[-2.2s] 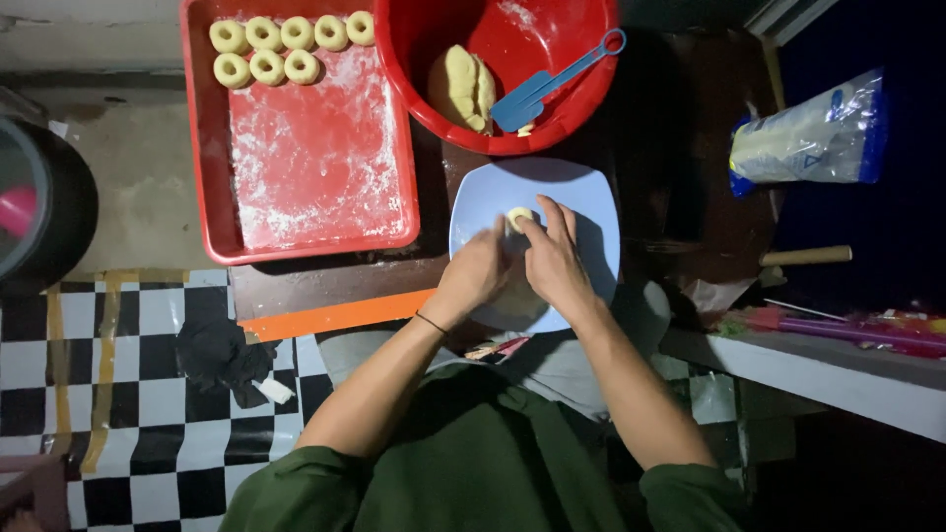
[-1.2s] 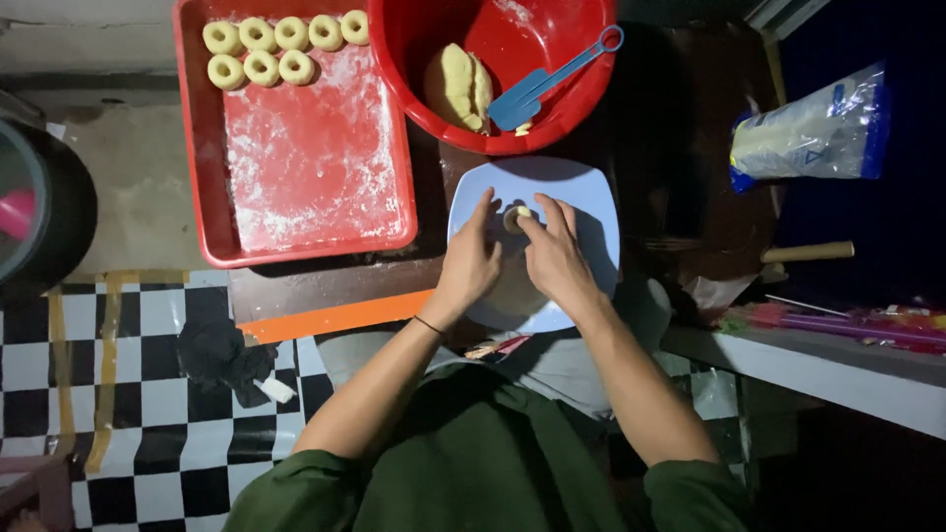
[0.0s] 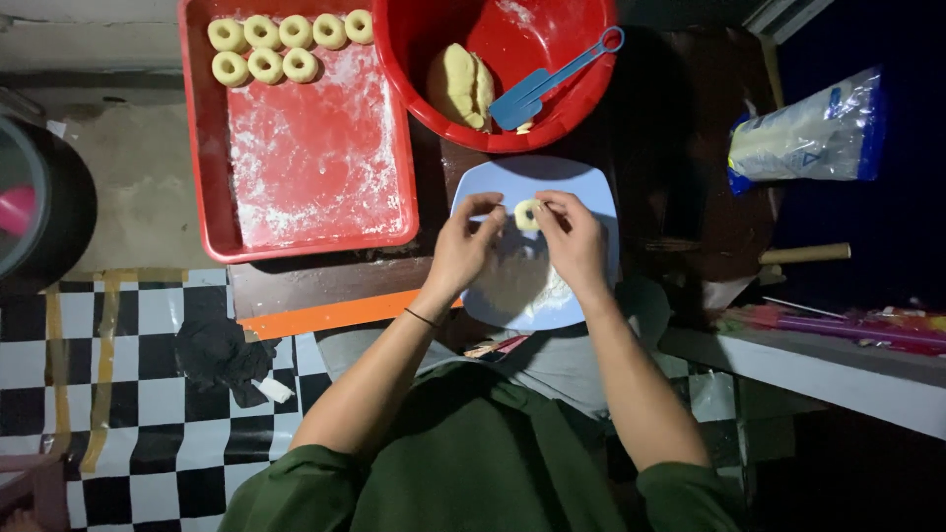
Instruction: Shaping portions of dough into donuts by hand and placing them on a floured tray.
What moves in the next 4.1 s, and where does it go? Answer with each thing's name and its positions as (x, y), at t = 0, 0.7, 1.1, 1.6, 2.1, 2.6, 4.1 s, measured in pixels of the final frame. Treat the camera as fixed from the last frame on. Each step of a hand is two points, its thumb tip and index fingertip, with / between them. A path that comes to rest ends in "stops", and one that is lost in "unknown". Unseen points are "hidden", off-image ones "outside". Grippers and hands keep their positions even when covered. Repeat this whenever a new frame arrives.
small dough ring: (528, 214) (530, 206) (530, 209) (506, 231) (506, 234) (501, 241) (414, 208)
left hand: (505, 215)/(500, 201) (495, 232)/(500, 218) (509, 229)/(522, 200) (494, 196)/(517, 219) (495, 199)/(515, 222) (497, 210)/(521, 191) (385, 200)/(405, 182)
right hand: (535, 210)/(536, 196) (524, 221)/(534, 206) (533, 240)/(530, 212) (493, 259)/(498, 235) (519, 266)/(498, 240) (539, 260)/(527, 228) (419, 229)/(423, 222)

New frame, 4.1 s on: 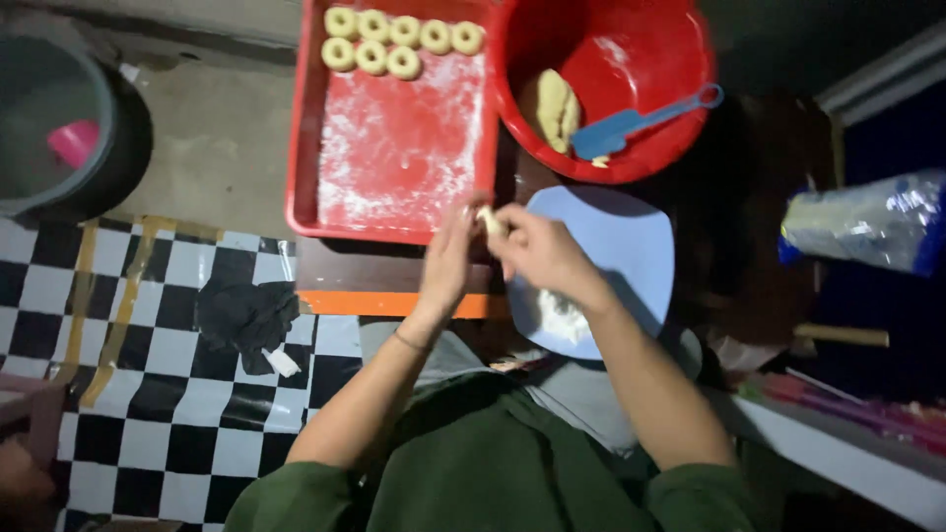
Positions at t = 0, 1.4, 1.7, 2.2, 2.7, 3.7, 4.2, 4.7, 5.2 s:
small dough ring: (492, 223) (433, 65) (432, 67) (420, 66) stops
left hand: (468, 210)/(485, 196) (434, 235)/(431, 216) (433, 235)/(430, 216) (418, 226)/(424, 209) (402, 196)/(418, 127) (461, 88)/(428, 36) (506, 241)/(511, 205) (606, 239)/(600, 205) (608, 245)/(648, 216)
right hand: (491, 243)/(494, 237) (440, 75)/(433, 78) (439, 67)/(431, 73) (415, 202)/(387, 166) (404, 154)/(392, 233) (497, 365)/(487, 343) (497, 317)/(512, 264) (620, 308)/(669, 231) (536, 310)/(551, 248)

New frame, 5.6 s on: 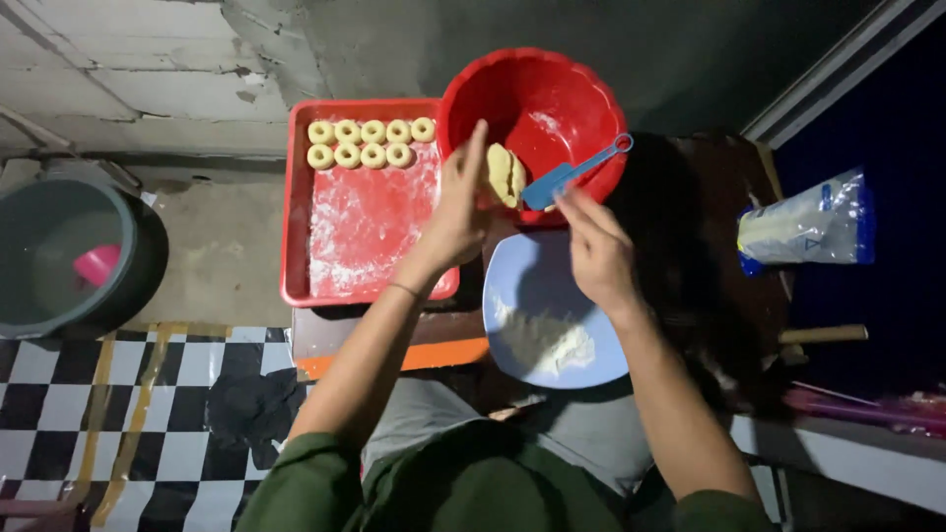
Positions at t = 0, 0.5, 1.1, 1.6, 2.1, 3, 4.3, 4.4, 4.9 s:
blue spatula: (572, 174) (561, 194) (572, 163) (586, 152) (574, 164) (571, 166) (587, 105) (578, 121) (575, 124)
large dough lump: (504, 174) (500, 183) (533, 187) (544, 173) (538, 177) (538, 177) (550, 144) (550, 148) (536, 142)
left hand: (487, 221)/(480, 120) (495, 199)/(487, 189) (530, 183)/(514, 175) (557, 216)/(551, 223) (543, 214)/(537, 219) (518, 186)/(506, 174) (532, 105)/(531, 90) (528, 124)/(547, 101) (533, 104)/(529, 96)
right hand: (568, 221)/(552, 197) (574, 186)/(564, 178) (569, 169)/(573, 144) (579, 163)/(593, 132) (573, 169)/(575, 144) (573, 177)/(572, 148) (567, 133)/(566, 123) (568, 140)/(576, 133) (568, 153)/(565, 135)

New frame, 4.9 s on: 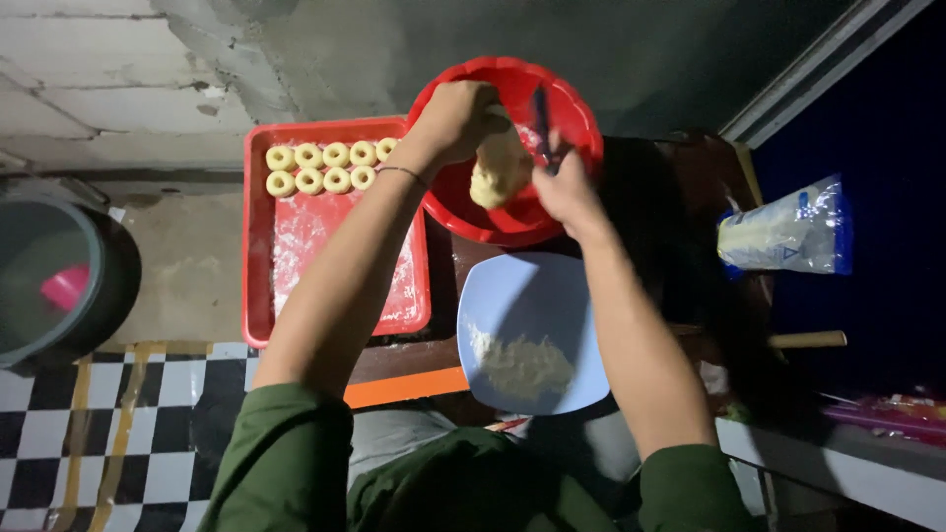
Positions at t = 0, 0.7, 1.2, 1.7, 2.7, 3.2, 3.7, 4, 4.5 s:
blue spatula: (544, 140) (546, 174) (527, 162) (501, 191) (565, 287) (555, 319) stops
large dough lump: (500, 167) (494, 174) (494, 191) (503, 222) stops
small dough piece: hidden hidden hidden hidden (467, 239) (478, 299) (489, 360) (493, 357) (500, 352)
light blue plate with flour: (534, 332) (534, 332) (534, 332) (534, 332) (534, 332) (534, 332) (537, 339) (541, 321) (519, 355)
left hand: (497, 124)/(493, 116) (509, 128)/(511, 116) (511, 132)/(514, 120) (515, 115)/(514, 102) (485, 253)/(489, 191) (442, 279)/(508, 249) (475, 327)/(497, 320) (440, 333)/(446, 335) (506, 343)/(530, 349)
right hand: (538, 171)/(534, 152) (545, 184)/(537, 195) (528, 171)/(516, 176) (501, 195)/(493, 203) (573, 307)/(574, 276) (423, 423)/(450, 314) (607, 345)/(630, 317) (598, 384)/(622, 364) (597, 388)/(621, 362)

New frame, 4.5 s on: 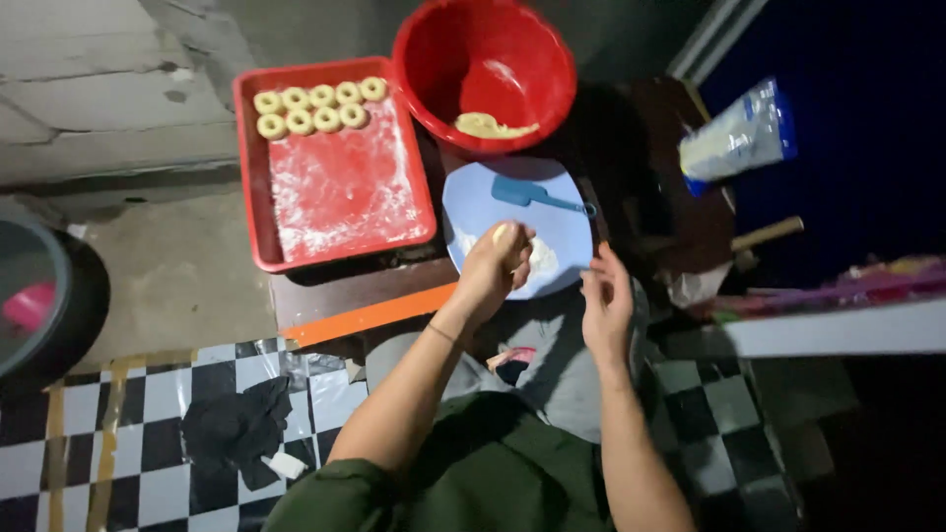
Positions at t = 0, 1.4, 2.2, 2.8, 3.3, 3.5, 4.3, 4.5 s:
small dough piece: (504, 235) (546, 219) (528, 250) (508, 283) (509, 297) (512, 305) (513, 303) (482, 272)
left hand: (509, 223)/(529, 230) (541, 218)/(534, 201) (518, 251)/(512, 231) (510, 293)/(502, 269) (517, 306)/(508, 288) (521, 316)/(508, 303) (503, 321)/(505, 304) (478, 293)/(472, 266)
right hand: (589, 273)/(606, 248) (554, 228)/(559, 202) (534, 259)/(540, 240) (510, 296)/(507, 271) (519, 310)/(516, 283) (523, 317)/(523, 297) (532, 281)/(531, 258) (501, 253)/(497, 246)

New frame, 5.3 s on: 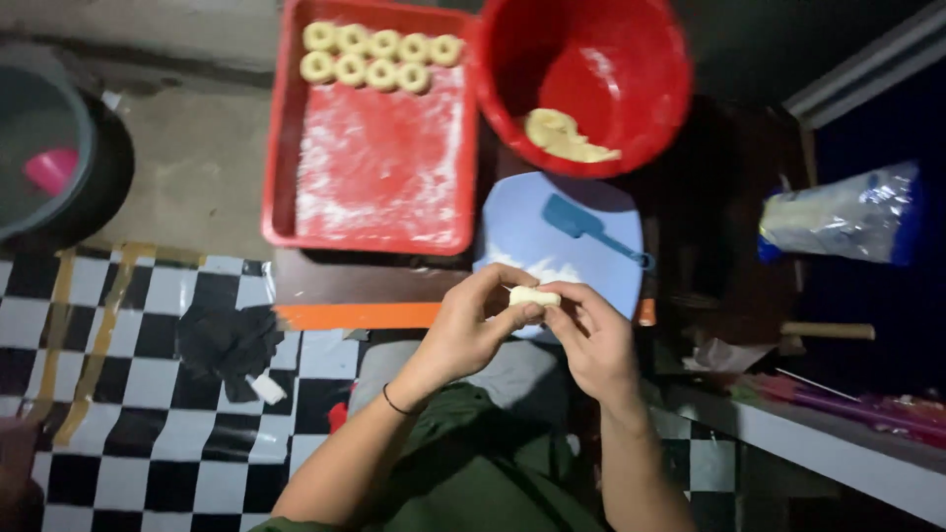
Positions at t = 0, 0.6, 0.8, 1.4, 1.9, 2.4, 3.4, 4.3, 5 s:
small dough piece: (534, 297) (567, 312) (556, 324) (499, 346) (513, 344) (520, 326) (508, 297) (505, 303) (504, 311)
left hand: (538, 311)/(532, 284) (562, 330)/(555, 310) (542, 343)/(540, 320) (497, 366)/(502, 325) (509, 358)/(509, 329) (516, 345)/(515, 314) (507, 310)/(507, 279) (506, 320)/(505, 273) (503, 325)/(503, 298)
right hand: (543, 308)/(539, 283) (589, 316)/(588, 299) (585, 315)/(599, 298) (500, 361)/(514, 328) (501, 361)/(518, 326) (523, 337)/(529, 312) (512, 308)/(515, 290) (512, 311)/(517, 289) (504, 324)/(518, 297)

